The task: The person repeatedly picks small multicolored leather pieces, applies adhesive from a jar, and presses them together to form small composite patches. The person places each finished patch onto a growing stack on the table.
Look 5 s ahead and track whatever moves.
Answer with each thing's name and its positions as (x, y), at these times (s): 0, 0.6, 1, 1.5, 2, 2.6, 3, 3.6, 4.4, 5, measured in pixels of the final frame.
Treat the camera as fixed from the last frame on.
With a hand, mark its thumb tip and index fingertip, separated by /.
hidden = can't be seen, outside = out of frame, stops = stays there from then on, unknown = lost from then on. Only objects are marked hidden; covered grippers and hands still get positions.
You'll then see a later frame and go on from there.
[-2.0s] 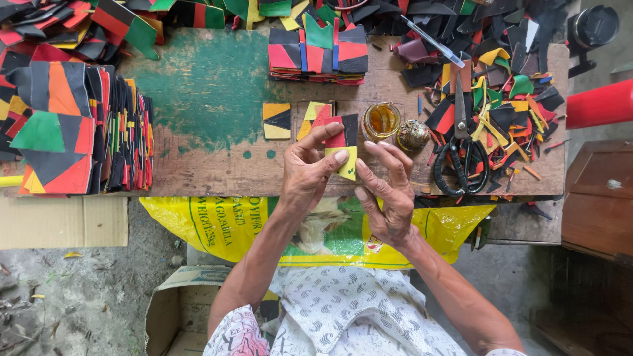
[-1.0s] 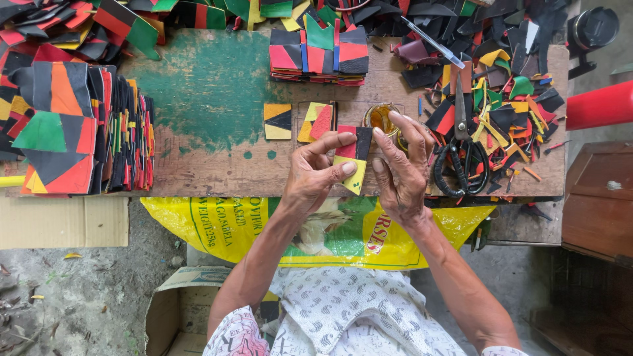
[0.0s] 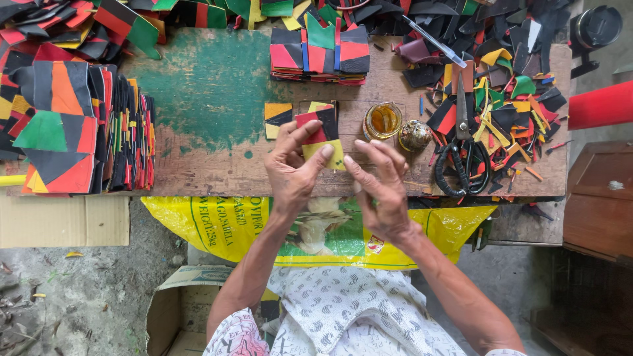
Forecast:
red, black and yellow leather patch: (320, 137) (280, 122) stops
thin red and blue leather strip: (336, 44) (336, 44) (336, 44) (336, 44) (342, 41) (341, 85) (346, 157) (359, 170) (360, 153) (362, 150)
left hand: (329, 148)/(318, 123) (283, 123)/(280, 105) (281, 125)/(277, 107) (305, 75)/(297, 50) (331, 53)/(336, 22) (329, 75)/(327, 70) (333, 141)/(324, 142) (347, 158)/(353, 155) (352, 164)/(352, 143) (357, 167)/(356, 138)
right hand: (357, 181)/(345, 161) (418, 142)/(394, 120) (404, 155)/(385, 128) (412, 144)/(393, 137) (407, 143)/(389, 135) (408, 138)/(393, 134) (416, 126)/(396, 129) (369, 145)/(379, 109) (366, 174)/(372, 140) (368, 175)/(367, 145)

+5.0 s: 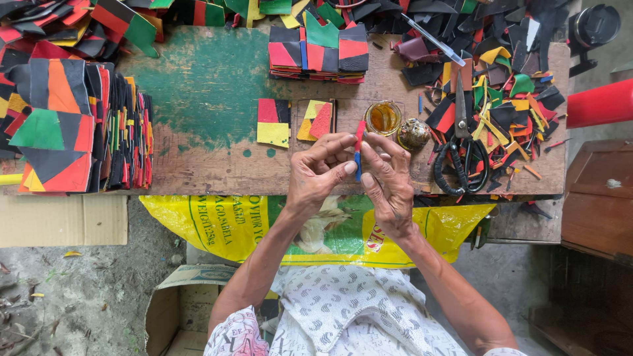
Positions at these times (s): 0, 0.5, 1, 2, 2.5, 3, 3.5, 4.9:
thin red and blue leather strip: (358, 151) (358, 150) (357, 144) (351, 135) (334, 142) (331, 151) (334, 166) (356, 162)
left hand: (354, 168)/(353, 139) (352, 167)/(353, 138) (353, 164)/(350, 131) (348, 157)/(342, 123) (332, 156)/(328, 136) (321, 156)/(313, 128) (333, 160)/(318, 116) (349, 170)/(351, 140)
right hand: (364, 176)/(363, 147) (363, 181)/(361, 150) (360, 183)/(359, 158) (353, 187)/(357, 158) (403, 148)/(383, 130) (407, 142)/(387, 131) (407, 137)/(390, 132) (365, 178)/(360, 145)

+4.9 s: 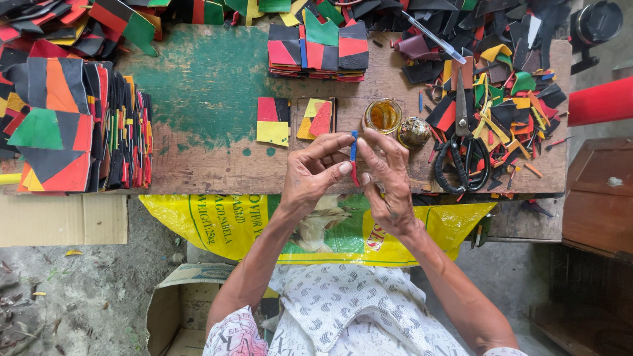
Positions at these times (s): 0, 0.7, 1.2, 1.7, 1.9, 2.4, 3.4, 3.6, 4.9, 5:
thin red and blue leather strip: (354, 160) (352, 152) (351, 150) (354, 149) (351, 145) (349, 145) (355, 160) (355, 159) (283, 122) (283, 121)
left hand: (348, 168)/(350, 138) (349, 165)/(348, 132) (349, 167)/(346, 127) (352, 166)/(349, 125) (350, 163)/(344, 123) (345, 163)/(341, 124) (350, 178)/(354, 138) (351, 176)/(355, 136) (276, 133)/(280, 100) (276, 133)/(283, 101)
right hand: (364, 176)/(359, 143) (371, 176)/(354, 155) (381, 175)/(368, 162) (360, 191)/(359, 138) (365, 195)/(355, 151) (367, 186)/(351, 157) (387, 159)/(364, 131) (385, 161)/(364, 134) (343, 177)/(336, 139) (331, 183)/(324, 138)

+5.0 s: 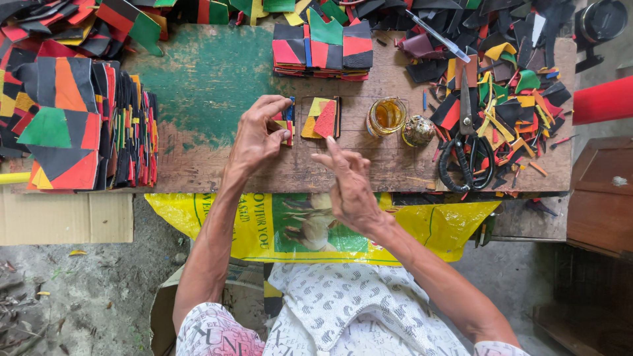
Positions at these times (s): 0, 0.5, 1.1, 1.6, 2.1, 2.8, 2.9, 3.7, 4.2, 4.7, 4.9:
black leather patch with coral band: (357, 45) (357, 45) (357, 45) (357, 45) (357, 45) (357, 45) (357, 45) (362, 49) (367, 49) (327, 137) (333, 144)
left hand: (284, 133)/(291, 101) (282, 131)/(292, 101) (286, 125)/(292, 100) (285, 124)/(285, 95) (283, 129)/(301, 93) (292, 108)/(289, 91) (294, 103)/(290, 90) (355, 67)/(361, 13) (357, 61)/(373, 6) (327, 136)/(345, 123) (328, 129)/(334, 129)
right hand: (337, 183)/(332, 138) (318, 178)/(307, 131) (316, 176)/(308, 128) (317, 177)/(307, 128) (319, 176)/(308, 129) (412, 146)/(385, 126) (411, 146)/(387, 128) (414, 140)/(403, 132) (412, 139)/(398, 132) stops

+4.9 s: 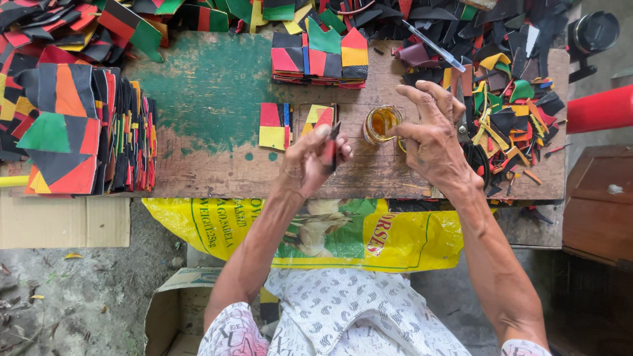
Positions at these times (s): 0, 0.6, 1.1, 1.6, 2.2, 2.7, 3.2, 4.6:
black leather patch with coral band: (330, 148) (354, 150) (356, 150) (350, 144) (346, 139) (342, 138) (347, 146) (279, 124)
left hand: (325, 133)/(331, 133) (353, 163)/(353, 140) (357, 163)/(357, 140) (354, 156)/(352, 134) (352, 154)/(347, 130) (351, 152)/(344, 128) (354, 161)/(350, 136) (282, 129)/(278, 109)
right hand: (407, 138)/(395, 136) (370, 163)/(371, 132) (375, 166)/(374, 135) (378, 173)/(367, 154) (375, 177)/(364, 156) (380, 174)/(367, 158) (368, 178)/(366, 135) (375, 191)/(368, 166)

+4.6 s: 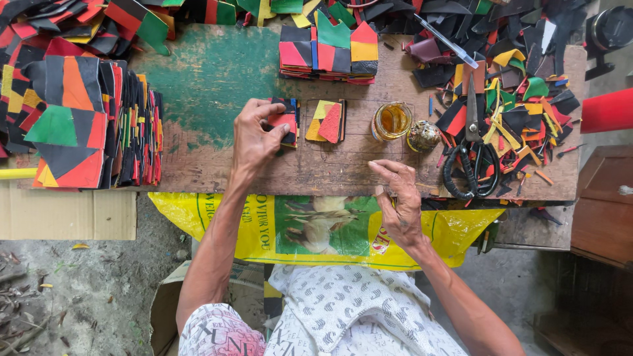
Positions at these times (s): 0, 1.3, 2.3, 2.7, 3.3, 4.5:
black leather patch with crimson wedge: (295, 47) (295, 47) (300, 42) (282, 75) (350, 152) (342, 143)
left hand: (286, 127)/(282, 107) (290, 91)/(284, 56) (286, 38)/(298, 28) (266, 68)/(264, 56) (355, 168)/(354, 142) (351, 157)/(348, 130)
right hand: (378, 190)/(372, 165) (417, 146)/(401, 138) (414, 141)/(397, 136) (416, 139)/(399, 136) (372, 160)/(376, 128) (362, 184)/(362, 153)

